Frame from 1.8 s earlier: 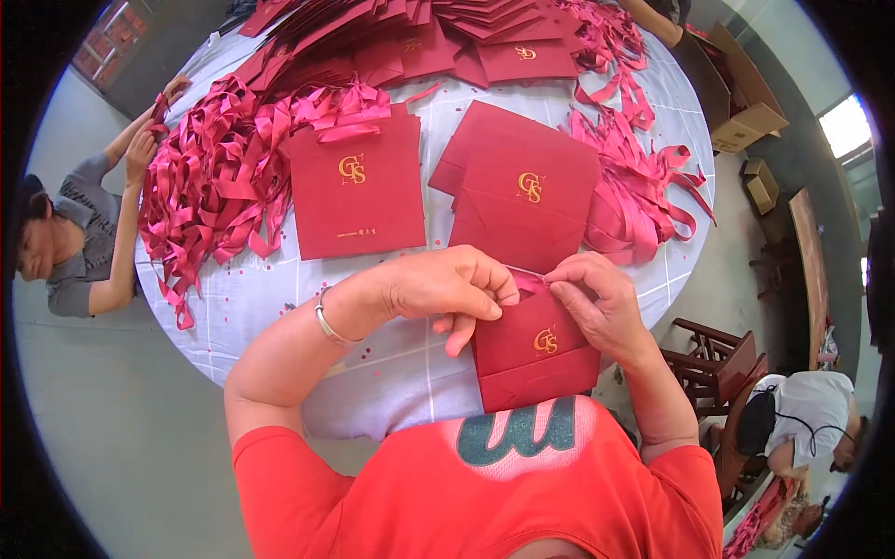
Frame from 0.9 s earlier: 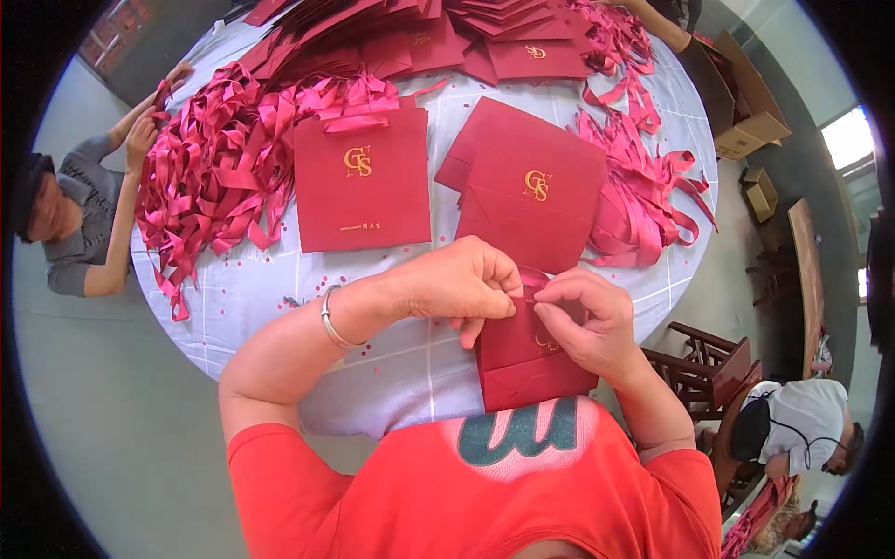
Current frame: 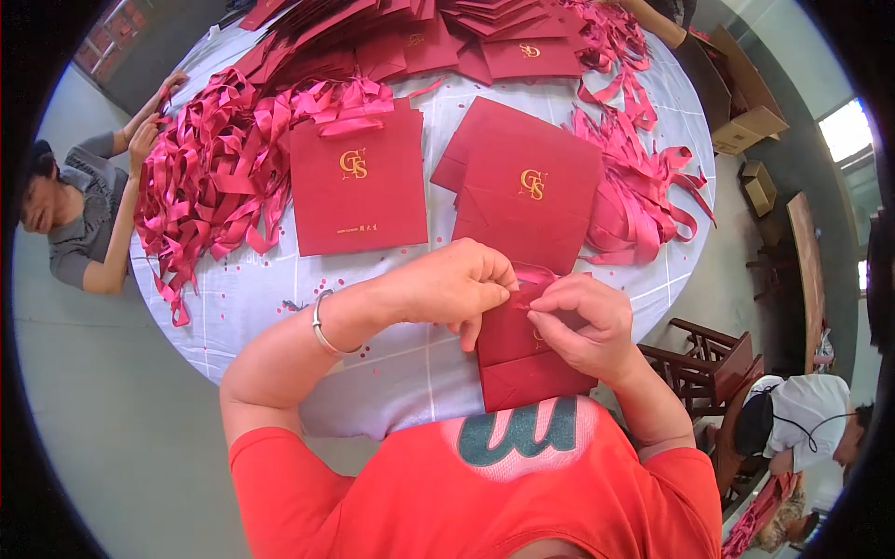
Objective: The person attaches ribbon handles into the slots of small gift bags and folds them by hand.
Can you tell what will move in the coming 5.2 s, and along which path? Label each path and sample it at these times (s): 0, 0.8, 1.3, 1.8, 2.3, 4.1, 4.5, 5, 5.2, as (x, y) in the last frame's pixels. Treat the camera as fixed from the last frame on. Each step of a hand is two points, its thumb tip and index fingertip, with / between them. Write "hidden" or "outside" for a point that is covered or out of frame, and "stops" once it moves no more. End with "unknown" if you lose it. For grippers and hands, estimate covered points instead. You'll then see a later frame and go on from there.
red gift bag with gold logo: (536, 345) (536, 349) (553, 349) (552, 350) (561, 351) (528, 353) stops
pink satin ribbon: (533, 279) (526, 276) (570, 336) (560, 351) (547, 318) (529, 307) (533, 304) (513, 302) (506, 299)
left hand: (507, 294)/(509, 301) (497, 298)/(513, 307) (506, 314)/(506, 292) (496, 319)/(495, 299) (505, 332)/(503, 310) (490, 303)/(484, 295) (495, 312)/(491, 304) (492, 312)/(494, 293) (491, 315)/(494, 295)
right hand: (535, 314)/(541, 306) (516, 313)/(528, 306) (530, 297)/(518, 288) (512, 311)/(496, 286) (531, 191)/(537, 177) (554, 238)/(556, 222) (533, 230)/(542, 219) (526, 316)/(526, 296) (515, 318)/(519, 301)

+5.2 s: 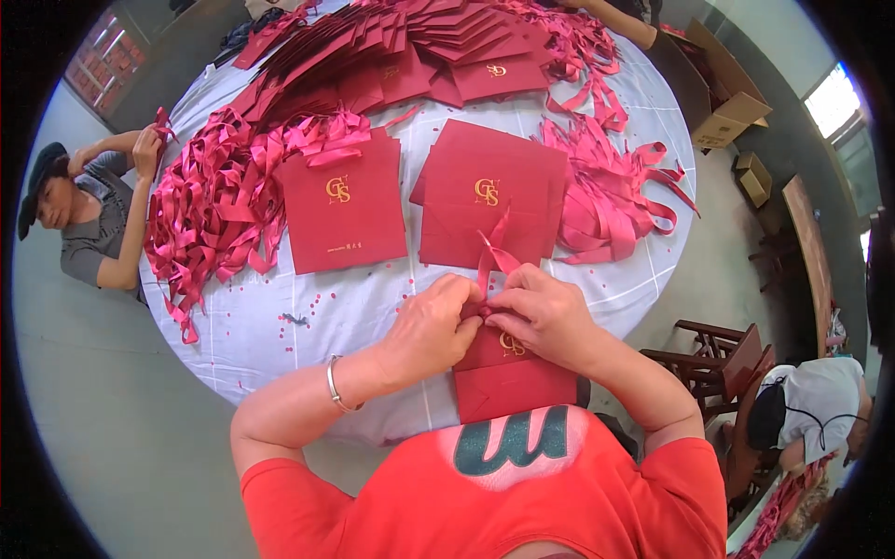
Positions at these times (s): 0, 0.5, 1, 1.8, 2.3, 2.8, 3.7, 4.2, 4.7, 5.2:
red gift bag with gold logo: (513, 356) (514, 353) (515, 357) (517, 354) (517, 356) (518, 362) (515, 358) (625, 198) (491, 309) (487, 329)
pink satin ribbon: (485, 303) (489, 302) (511, 309) (523, 302) (521, 302) (523, 313) (505, 311) (487, 266) (466, 214) (481, 215)
left hand: (473, 320)/(473, 300) (475, 319)/(476, 301) (478, 323)/(489, 296) (483, 331)/(514, 301) (484, 330)/(511, 297) (485, 335)/(509, 307) (464, 319)/(450, 305) (466, 302)/(451, 314) (440, 255)/(422, 253) (454, 293)/(446, 280)
right hand: (496, 321)/(497, 304) (500, 318)/(507, 309) (488, 246)/(505, 234) (503, 210)/(513, 217) (518, 211)/(523, 216) (530, 284)/(543, 288) (568, 392)/(590, 393) (668, 268)/(672, 256) (477, 397)/(467, 382) (498, 316)/(503, 288)

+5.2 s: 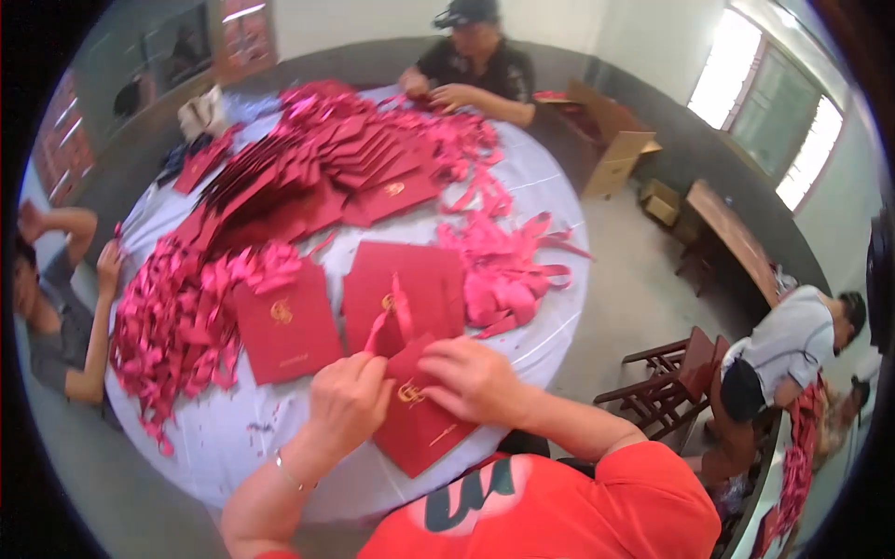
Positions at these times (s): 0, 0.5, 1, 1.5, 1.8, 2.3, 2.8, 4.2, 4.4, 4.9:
red gift bag with gold logo: (422, 405) (428, 421) (429, 419) (430, 420) (431, 418) (432, 422) stops
pink satin ribbon: (396, 316) (396, 335) (393, 335) (396, 333) (394, 326) (400, 336) stops
pink satin ribbon: hidden hidden (498, 261) (423, 298) (408, 360) (446, 316) (426, 345) (436, 371) (431, 378) (429, 379)
left hand: (388, 383)/(379, 373) (402, 405)/(391, 388) (405, 398)/(394, 388) (408, 385)/(402, 373) (392, 366)/(398, 374) (404, 384)/(400, 373) (410, 391)/(406, 384) (414, 387)/(420, 388) (419, 393)/(424, 391) (425, 389)/(424, 395)
right hand: (429, 393)/(426, 369) (473, 314)/(473, 299) (496, 256)/(502, 256) (441, 293)/(438, 288) (422, 359)/(421, 351) (414, 296)/(417, 295) (438, 345)/(432, 338) (446, 368)/(444, 357) (439, 384)/(440, 372) (438, 380)/(439, 373)

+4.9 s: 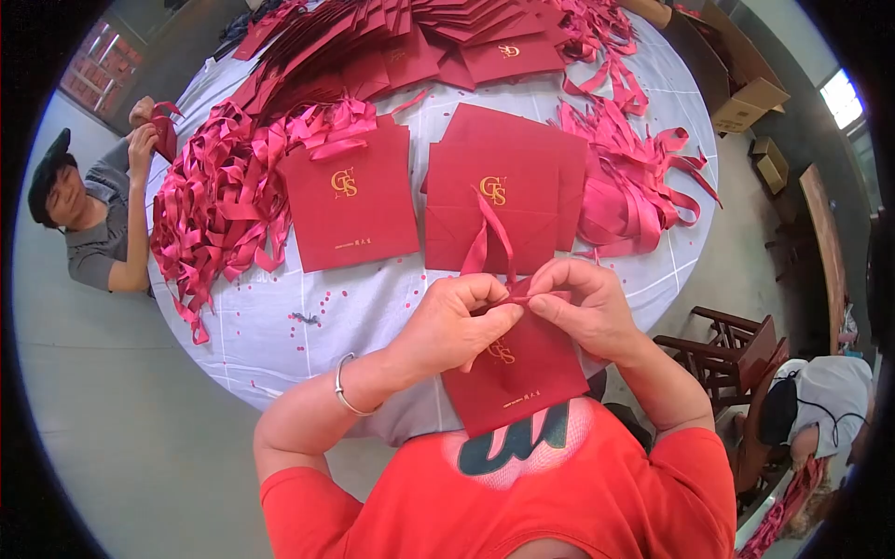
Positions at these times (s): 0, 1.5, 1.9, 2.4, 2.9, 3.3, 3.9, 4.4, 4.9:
pink satin ribbon: (494, 238) (491, 240) (484, 251) (484, 261) (490, 263) (488, 260) (495, 249) stops
pink satin ribbon: (520, 298) (512, 292) (565, 313) (565, 336) (563, 331) (559, 328) (572, 320) (600, 300) (557, 327)
left hand: (513, 310)/(509, 315) (510, 322)/(511, 300) (525, 321)/(508, 297) (526, 327)/(516, 314) (535, 325)/(521, 314) (531, 323)/(521, 308) (522, 312)/(516, 304) (508, 303)/(518, 291) (477, 316)/(490, 305)
right hand: (531, 302)/(534, 293) (531, 305)/(534, 297) (519, 281)/(512, 279) (524, 306)/(514, 292) (506, 192)/(510, 185) (525, 209)/(531, 203) (605, 343)/(609, 325) (621, 302)/(613, 295) (535, 302)/(528, 293)

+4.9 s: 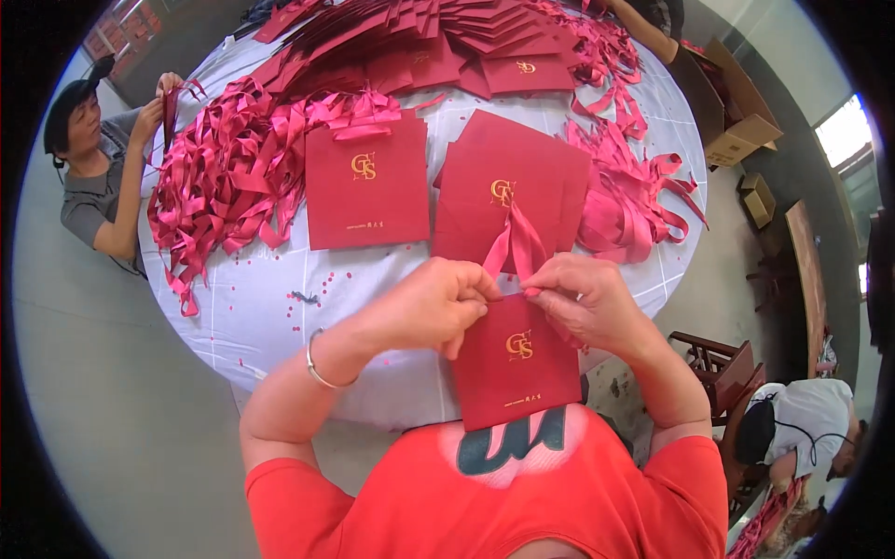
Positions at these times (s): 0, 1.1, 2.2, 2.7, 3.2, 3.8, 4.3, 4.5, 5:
pink satin ribbon: (501, 249) (506, 259) (507, 252) (506, 251) (507, 255) (507, 245) (540, 215) (544, 220) (521, 260)
pink satin ribbon: (557, 321) (525, 300) (523, 299) (512, 315) (504, 320) (528, 330) (545, 338) (541, 348) (525, 315)
left hand: (480, 307)/(492, 298) (487, 316)/(498, 320) (495, 320)/(488, 320) (483, 322)/(491, 312) (484, 324)/(491, 315) (484, 322)/(495, 315) (488, 335)/(477, 314) (484, 328)/(474, 310) (489, 334)/(479, 311)
right hand: (537, 297)/(531, 287) (523, 303)/(519, 293) (535, 309)/(529, 297) (515, 325)/(518, 314) (513, 330)/(517, 322) (505, 307)/(509, 299) (496, 319)/(482, 315) (488, 313)/(481, 296) (501, 193)/(508, 187)

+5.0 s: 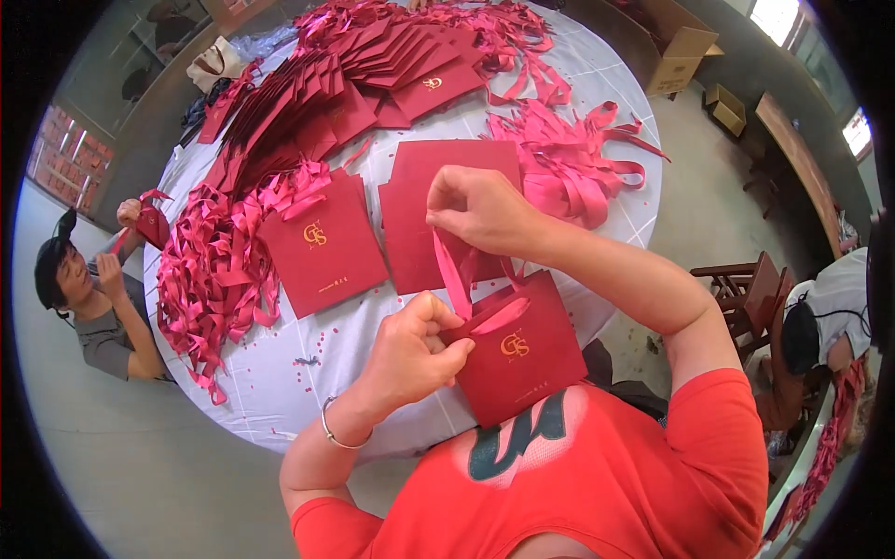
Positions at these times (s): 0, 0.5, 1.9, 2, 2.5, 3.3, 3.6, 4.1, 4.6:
red gift bag with gold logo: (513, 349) (509, 347) (324, 245) (315, 235) (314, 241) (313, 251) (326, 249) (313, 258) (316, 281)
pink satin ribbon: (498, 316) (486, 305) (297, 210) (286, 202) (286, 207) (290, 214) (308, 211) (295, 215) (296, 243)
red gift bag with gold logo: (439, 231) (439, 231) (439, 231) (439, 231) (439, 231) (439, 231) (439, 231) (439, 231) (461, 251)
left hand: (467, 345)/(449, 327) (444, 321)/(423, 319) (295, 240)/(253, 230) (296, 242)/(253, 227) (319, 243)/(255, 232) (311, 238)/(242, 233) (338, 240)/(266, 222) (325, 243)/(265, 219) (401, 281)/(373, 235)
right hand: (436, 214)/(440, 205) (529, 278)/(542, 264) (373, 297)/(340, 241) (364, 285)/(333, 231) (332, 216)/(326, 171) (318, 201)/(315, 177) (297, 144)/(309, 157) (449, 258)/(429, 205) (486, 291)/(460, 280)

